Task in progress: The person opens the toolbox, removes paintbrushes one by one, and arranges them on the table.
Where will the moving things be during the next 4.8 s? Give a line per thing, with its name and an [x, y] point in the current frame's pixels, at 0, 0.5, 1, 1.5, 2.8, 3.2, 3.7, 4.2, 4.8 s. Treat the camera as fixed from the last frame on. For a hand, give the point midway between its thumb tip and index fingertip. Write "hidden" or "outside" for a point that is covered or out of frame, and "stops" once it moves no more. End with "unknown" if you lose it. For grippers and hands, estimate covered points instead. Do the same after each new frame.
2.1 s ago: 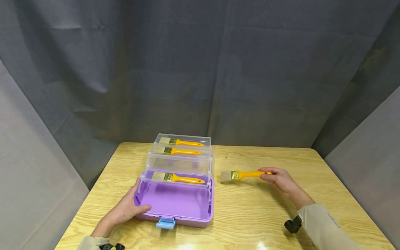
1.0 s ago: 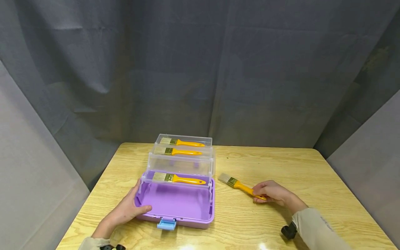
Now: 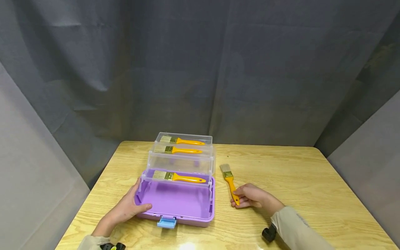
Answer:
yellow-handled paintbrush: [179, 178] [179, 178] [179, 178] [179, 178] [179, 178] [178, 177] [178, 173] [177, 172] [192, 171]
right hand: [237, 192] [234, 192] [236, 193] [230, 181] [202, 178] [200, 177] [200, 171] [199, 169] [214, 165]

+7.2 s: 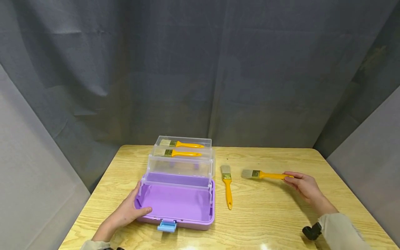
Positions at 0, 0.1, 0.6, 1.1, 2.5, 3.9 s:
yellow-handled paintbrush: [266, 175] [267, 175] [259, 183] [251, 184] [245, 177] [245, 177]
right hand: [288, 174] [286, 174] [274, 190] [262, 195] [251, 180] [204, 153]

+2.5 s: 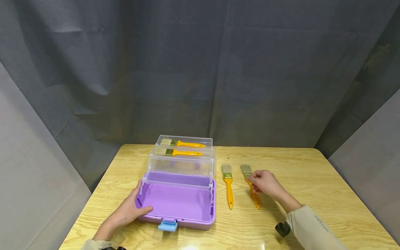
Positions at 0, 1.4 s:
right hand: [252, 179] [205, 153]

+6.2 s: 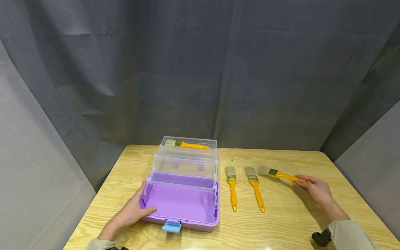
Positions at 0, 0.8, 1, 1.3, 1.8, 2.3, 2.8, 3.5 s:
yellow-handled paintbrush: [284, 176] [280, 184] [278, 185] [276, 185] stops
right hand: [297, 176] [291, 190] [286, 192] [283, 192] [281, 192] [282, 195] [285, 192] [251, 155]

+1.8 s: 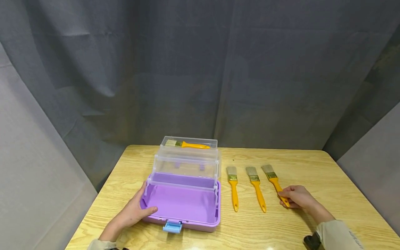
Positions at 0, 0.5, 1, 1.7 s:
right hand: [283, 192] [284, 194] [287, 191] [252, 154]

